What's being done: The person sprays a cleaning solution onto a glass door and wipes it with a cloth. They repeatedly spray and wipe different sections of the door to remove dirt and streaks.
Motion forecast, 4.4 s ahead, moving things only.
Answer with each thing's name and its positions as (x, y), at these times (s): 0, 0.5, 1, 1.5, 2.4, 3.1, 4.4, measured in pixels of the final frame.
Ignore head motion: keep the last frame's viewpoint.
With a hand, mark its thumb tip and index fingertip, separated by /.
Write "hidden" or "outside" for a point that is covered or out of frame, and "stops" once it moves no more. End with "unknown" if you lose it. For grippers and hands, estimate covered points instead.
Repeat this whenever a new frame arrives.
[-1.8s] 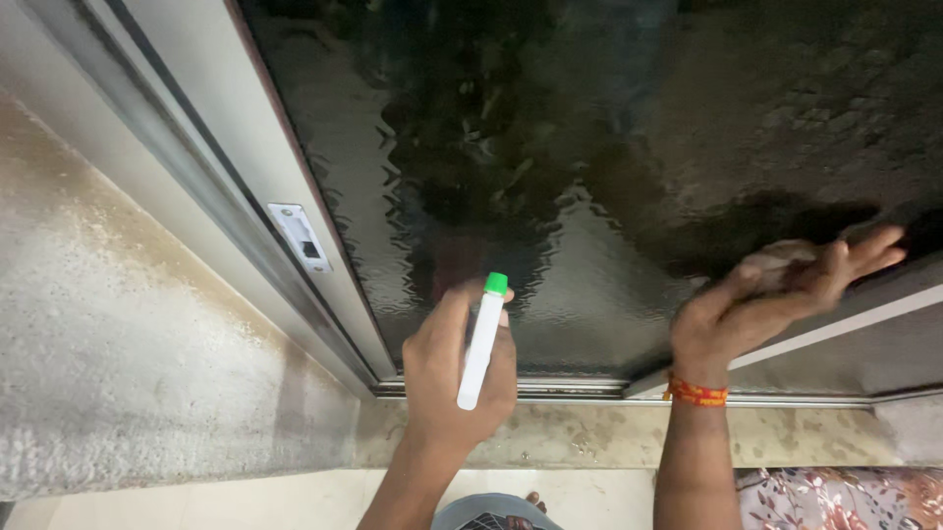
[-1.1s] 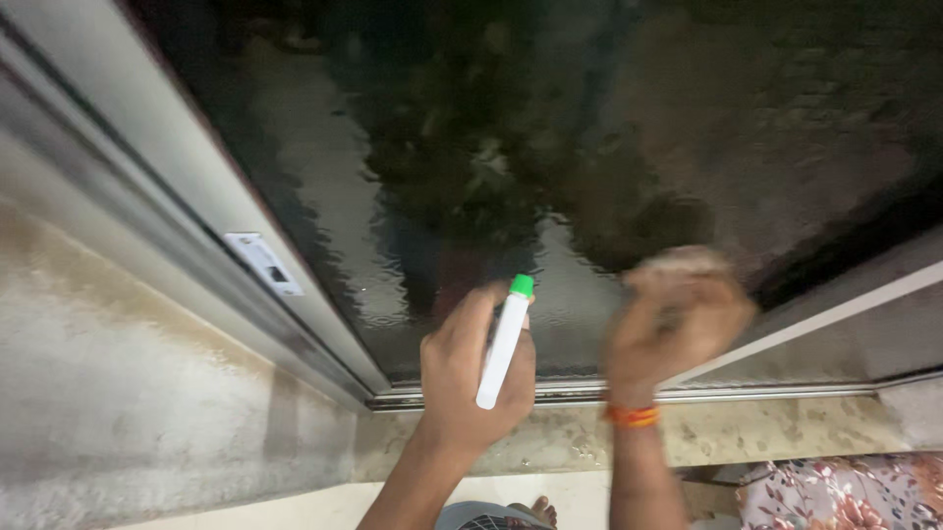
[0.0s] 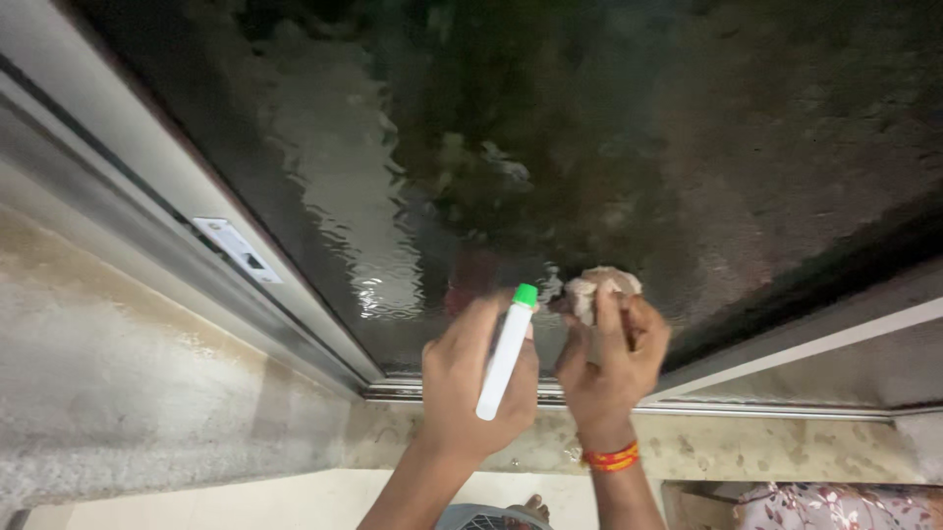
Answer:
spray bottle with white head and green nozzle: (505, 353) (346, 395) (201, 434) (195, 442) (496, 368) (651, 356) (499, 370)
crumpled beige cloth: (601, 291) (431, 296) (305, 298) (287, 274) (710, 289) (748, 282) (704, 303)
left hand: (518, 335)/(518, 300) (366, 367)/(354, 330) (227, 402)/(210, 358) (224, 398)/(220, 366) (513, 342)/(514, 308) (665, 335)/(672, 301) (519, 349)/(523, 309)
right hand: (573, 318)/(604, 288) (444, 332)/(446, 318) (327, 347)/(305, 317) (311, 306)/(297, 283) (688, 295)/(711, 290) (665, 324)/(763, 283) (643, 330)/(719, 299)

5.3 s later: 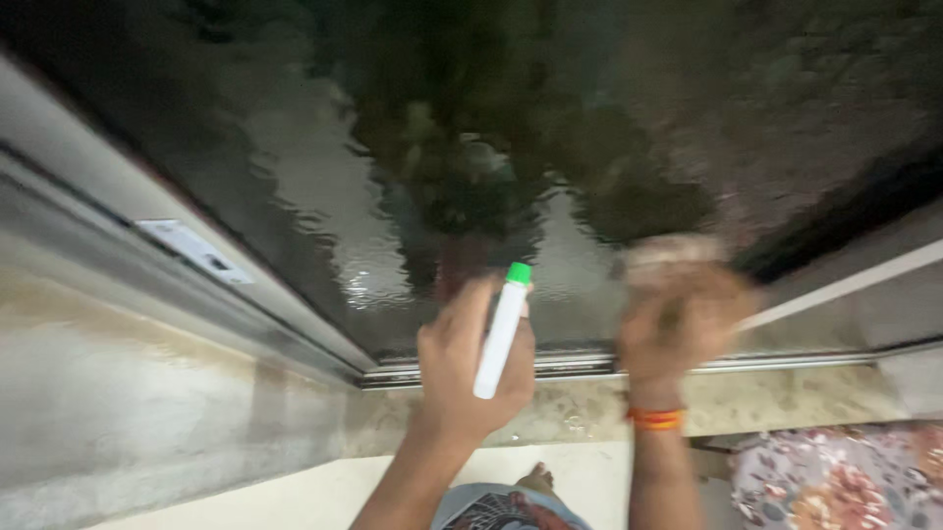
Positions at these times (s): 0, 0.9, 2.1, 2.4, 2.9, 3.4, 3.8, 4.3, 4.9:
spray bottle with white head and green nozzle: (501, 333) (260, 411) (307, 411) (473, 384) (547, 361) (518, 358) (387, 359) (291, 374) (211, 413)
crumpled beige cloth: (670, 262) (386, 311) (517, 287) (543, 295) (593, 284) (611, 286) (531, 285) (421, 291) (414, 307)
left hand: (517, 315)/(512, 282) (283, 377)/(273, 342) (317, 377)/(289, 339) (485, 365)/(465, 319) (559, 347)/(560, 319) (530, 334)/(531, 310) (408, 335)/(409, 312) (319, 344)/(323, 324) (244, 366)/(241, 340)
right hand: (666, 263)/(678, 262) (384, 335)/(388, 338) (518, 301)/(518, 292) (539, 319)/(549, 321) (600, 312)/(615, 307) (601, 302)/(611, 286) (517, 311)/(533, 289) (425, 313)/(430, 295) (399, 312)/(411, 306)

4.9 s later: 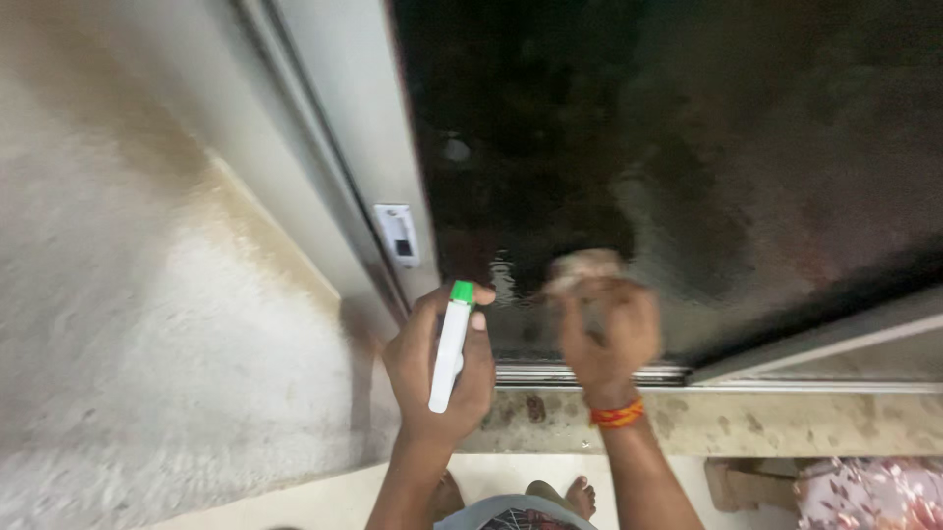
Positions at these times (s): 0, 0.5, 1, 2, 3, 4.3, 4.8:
spray bottle with white head and green nozzle: (451, 349) (431, 357) (438, 372) (492, 366) hidden (607, 367) (607, 367)
crumpled beige cloth: (584, 274) (528, 279) (494, 325) (530, 351) (790, 257) outside outside
left hand: (473, 311)/(476, 287) (450, 322)/(452, 301) (450, 347)/(447, 320) (521, 371)/(496, 358) (601, 338)/(592, 300) outside unknown
right hand: (564, 280)/(585, 272) (519, 295)/(522, 281) (504, 343)/(489, 329) (537, 369)/(533, 337) (783, 265)/(857, 238) (941, 165)/outside outside

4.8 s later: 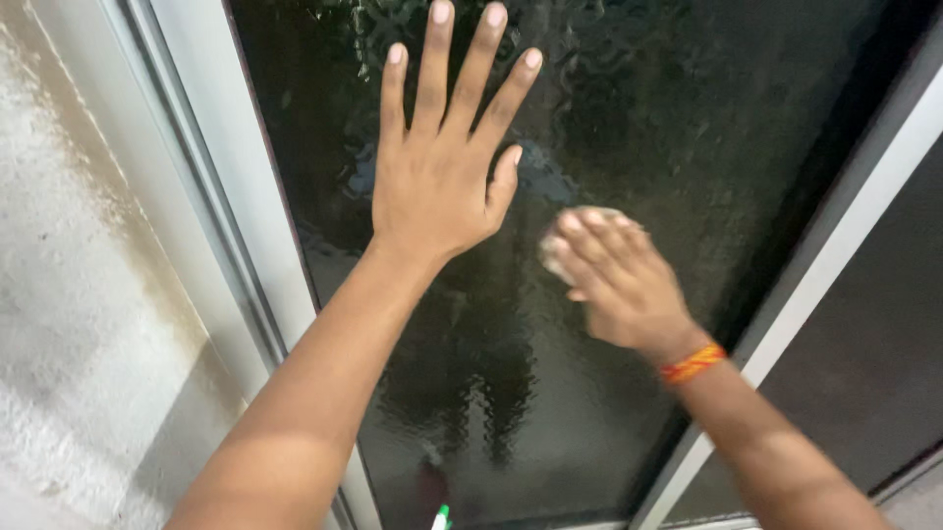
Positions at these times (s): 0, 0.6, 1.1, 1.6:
crumpled beige cloth: (586, 243) (576, 173) (492, 168) (389, 43)
left hand: (513, 150)/(534, 48) (419, 140)/(438, 27) (395, 120)/(369, 2) (392, 157)/(365, 35)
right hand: (569, 278)/(560, 234) (569, 204)/(533, 161) (479, 193)/(442, 167) (411, 136)/(374, 60)

